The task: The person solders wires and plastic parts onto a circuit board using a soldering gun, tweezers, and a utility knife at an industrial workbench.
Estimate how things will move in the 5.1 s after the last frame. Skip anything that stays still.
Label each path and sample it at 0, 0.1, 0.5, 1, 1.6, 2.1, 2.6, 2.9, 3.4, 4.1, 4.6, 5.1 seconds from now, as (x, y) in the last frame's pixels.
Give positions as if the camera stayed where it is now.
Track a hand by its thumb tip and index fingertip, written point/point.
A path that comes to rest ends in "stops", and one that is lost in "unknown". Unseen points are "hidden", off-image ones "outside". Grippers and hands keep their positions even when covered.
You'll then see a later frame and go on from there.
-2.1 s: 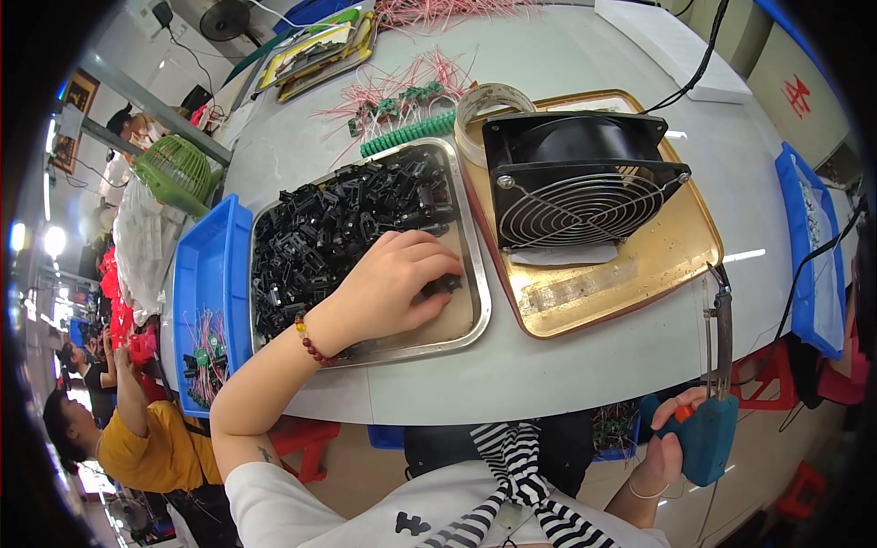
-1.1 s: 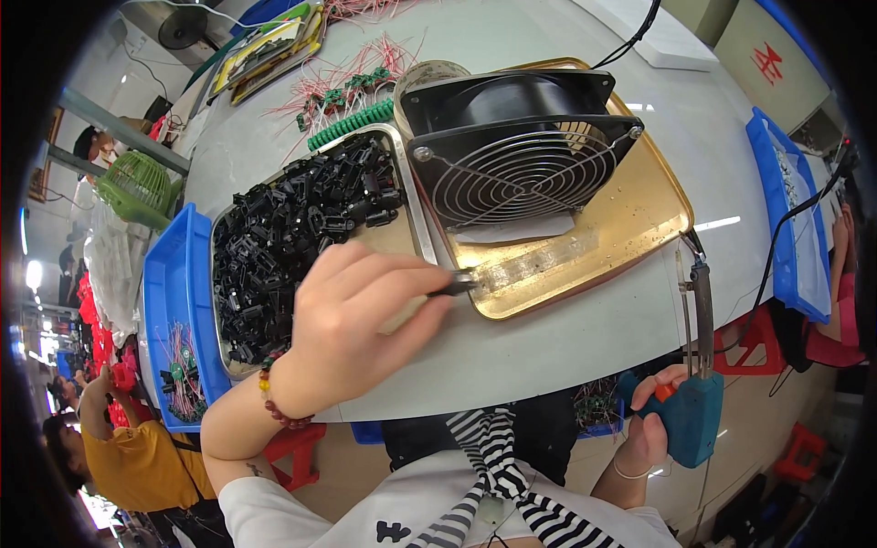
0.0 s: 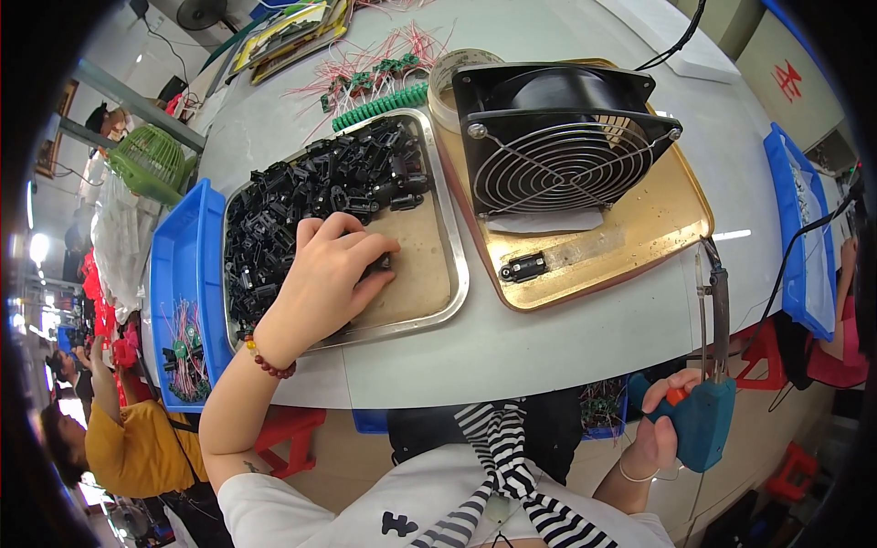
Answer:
teal soldering gun: (708, 399) (707, 399) (706, 402) (705, 404) (684, 399) (672, 394) (693, 403) (673, 393) (667, 391) (693, 410) (694, 408) (696, 403)
small black plastic housing: (378, 262) (382, 259) (410, 279) (543, 271) (568, 244) (571, 250) stops
green circuit board with wires: hidden hidden hidden hidden hidden hidden hidden hidden hidden (388, 239) (429, 304) (461, 278)
left hand: (384, 278)/(389, 254) (388, 271)/(391, 251) (410, 294)/(410, 267) (501, 280)/(512, 260) (535, 260)/(542, 243) (466, 287)/(489, 266) (287, 113)/(282, 113) (313, 130)/(311, 137) (290, 101)/(295, 107) (327, 263)/(321, 284) (441, 304)/(426, 278) (491, 302)/(475, 292)
right hand: (664, 419)/(691, 376) (662, 421)/(690, 377) (661, 424)/(690, 379) (663, 429)/(692, 381) (643, 409)/(668, 375) (641, 415)/(667, 374) (649, 426)/(673, 387) (637, 402)/(665, 372) (638, 413)/(666, 379) (651, 428)/(676, 388) (648, 430)/(677, 382) (649, 425)/(677, 379)

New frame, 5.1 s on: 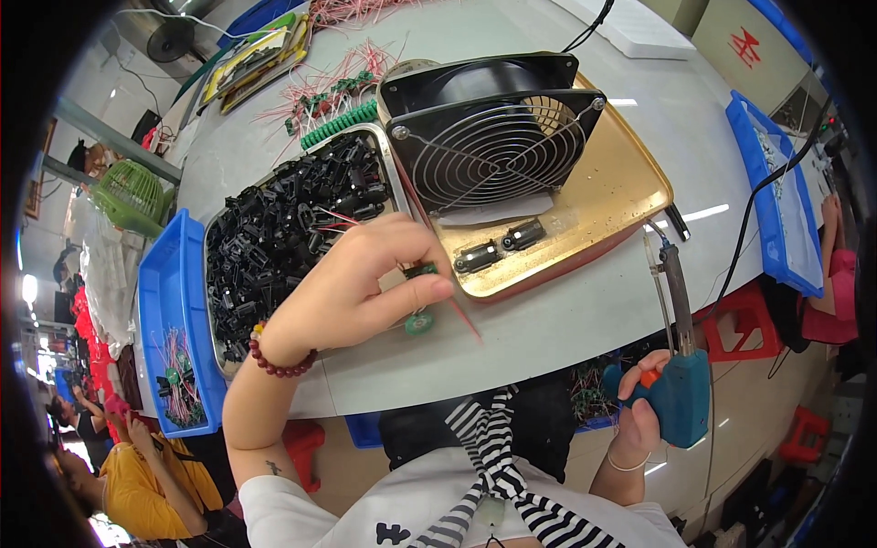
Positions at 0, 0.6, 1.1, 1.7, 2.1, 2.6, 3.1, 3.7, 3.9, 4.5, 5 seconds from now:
teal soldering gun: (682, 374) (678, 374) (676, 379) (673, 381) (662, 388) (626, 394) (620, 397) (616, 393) (620, 390) stops
green circuit board with wires: (419, 273) (420, 250) (432, 268) (423, 264) (417, 256) (424, 257) (428, 259) stops
left hand: (449, 292)/(435, 286) (443, 272)/(443, 261) (453, 285)/(452, 283) (447, 276)/(458, 267) (436, 264)/(436, 259) (458, 254)/(447, 253) stops
right hand: (636, 402)/(659, 353) (626, 404)/(652, 353) (621, 409)/(651, 355) (617, 411)/(646, 358) (606, 418)/(635, 365) (573, 425)/(597, 376) (566, 423)/(587, 391) (563, 421)/(578, 391) (567, 421)/(585, 389) (568, 422)/(594, 373) (572, 428)/(593, 371)

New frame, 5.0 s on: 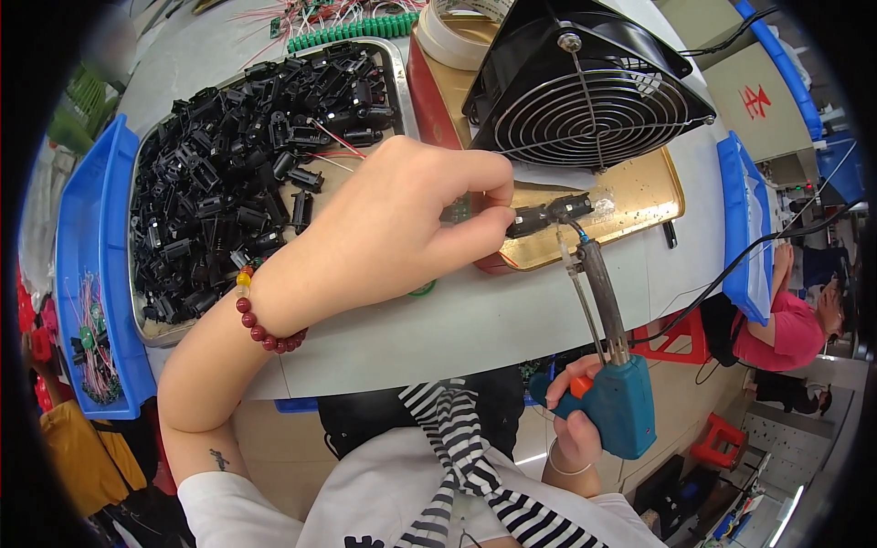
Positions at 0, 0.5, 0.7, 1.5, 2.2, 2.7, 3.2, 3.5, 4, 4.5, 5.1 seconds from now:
left hand: (493, 218)/(482, 211) (493, 218)/(481, 215) (494, 218)/(482, 215) (472, 232)/(486, 220) (462, 210)/(466, 205) (458, 211)/(462, 205) (460, 212)/(462, 202) (459, 212)/(465, 202) stops
right hand: (571, 417)/(585, 359) (573, 415)/(593, 358) (574, 414)/(593, 359) (578, 417)/(596, 360) (561, 406)/(572, 378) (560, 400)/(571, 371) (571, 412)/(583, 359) (580, 416)/(600, 356) (563, 410)/(582, 371) (559, 402)/(570, 381) (576, 415)/(602, 354)

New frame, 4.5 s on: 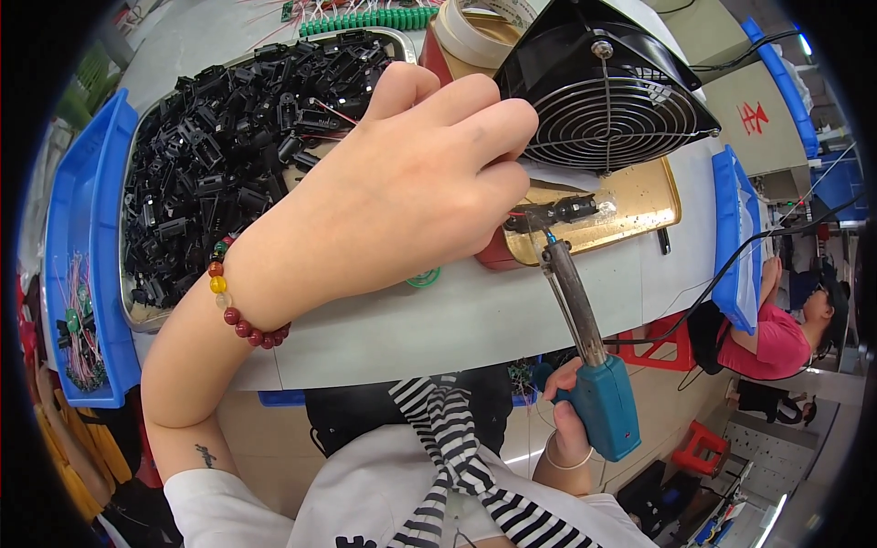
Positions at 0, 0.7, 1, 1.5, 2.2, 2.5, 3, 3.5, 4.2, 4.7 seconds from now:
teal soldering gun: (602, 381) (620, 379) (622, 377) (628, 375) (629, 380) (627, 372) (648, 356) (639, 369) (516, 384) (505, 277)
small black plastic housing: (529, 218) (529, 218) (529, 218) (529, 218) (529, 218) (308, 220) hidden hidden hidden hidden
green circuit board with wires: hidden hidden hidden hidden (460, 177) (482, 197) hidden hidden hidden hidden
left hand: (469, 210)/(479, 195) (469, 213)/(480, 199) (470, 211)/(479, 198) (474, 210)/(479, 200) (471, 185)/(457, 149) (517, 229)/(440, 216) unknown
right hand: (554, 401)/(564, 380) (571, 413)/(596, 354) (571, 410)/(596, 349) (580, 410)/(599, 354) (580, 411)/(603, 356) (582, 406)/(603, 347) (607, 387)/(622, 333) (591, 396)/(597, 348) (500, 414)/(576, 365) (566, 393)/(554, 396)

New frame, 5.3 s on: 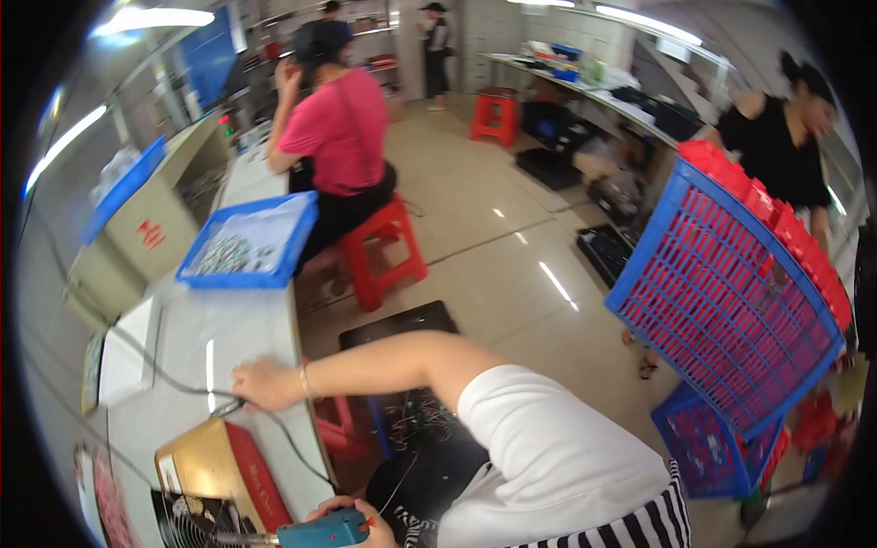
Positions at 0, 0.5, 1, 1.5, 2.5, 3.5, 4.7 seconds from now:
teal soldering gun: (302, 536) (286, 519) (321, 531) (375, 531) (407, 484) (407, 453) (408, 444)
black utility knife: (230, 407) (225, 394) (236, 324) (293, 370) (267, 449) (255, 456) (250, 478)
left hand: (353, 500)/(305, 501) (346, 494)/(309, 490) (363, 495)/(322, 501) (406, 483)/(373, 490) (402, 471)/(385, 481) (415, 464)/(378, 465) (422, 467)/(379, 459)
right hand: (251, 413)/(247, 396) (241, 389)/(238, 379) (252, 339)/(246, 339) (339, 368)/(337, 377) (324, 416)/(304, 419) (295, 404)/(271, 403) (281, 416)/(254, 421)

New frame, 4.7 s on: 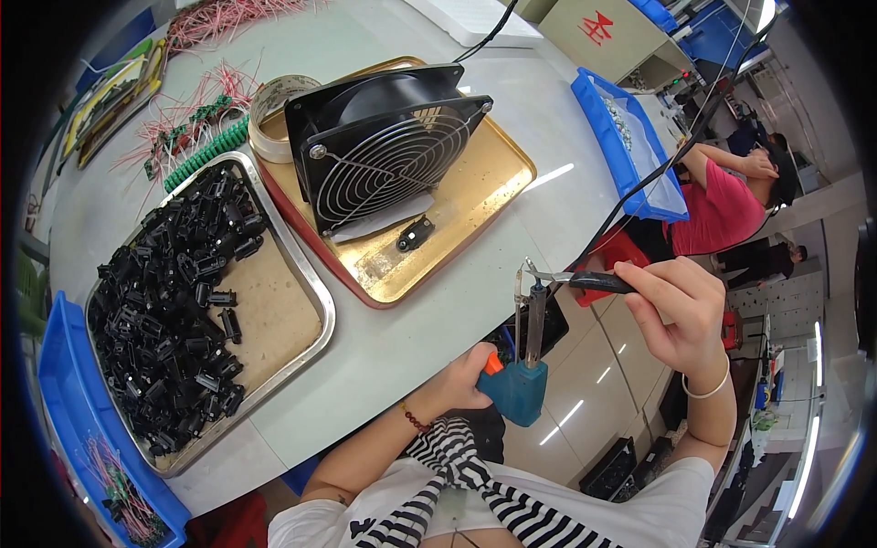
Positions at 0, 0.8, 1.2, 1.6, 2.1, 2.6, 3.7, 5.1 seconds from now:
teal soldering gun: (522, 378) (519, 381) (515, 376) (505, 385) (513, 383) (548, 361) (552, 349) (551, 351)
black utility knife: (595, 281) (593, 260) (573, 270) (561, 278) (598, 296) (601, 286) (573, 257) (589, 231)
left hand: (490, 394)/(496, 351) (499, 387)/(494, 355) (501, 392)/(493, 356) (490, 401)/(491, 357) (490, 394)/(494, 355) (504, 379)/(501, 353) stops
right hand: (631, 295)/(627, 264) (626, 274)/(624, 251) (595, 287)/(588, 266) (584, 297)/(578, 273) (632, 316)/(635, 286) (661, 312)/(646, 290) (638, 282)/(613, 250) (641, 261)/(625, 230)

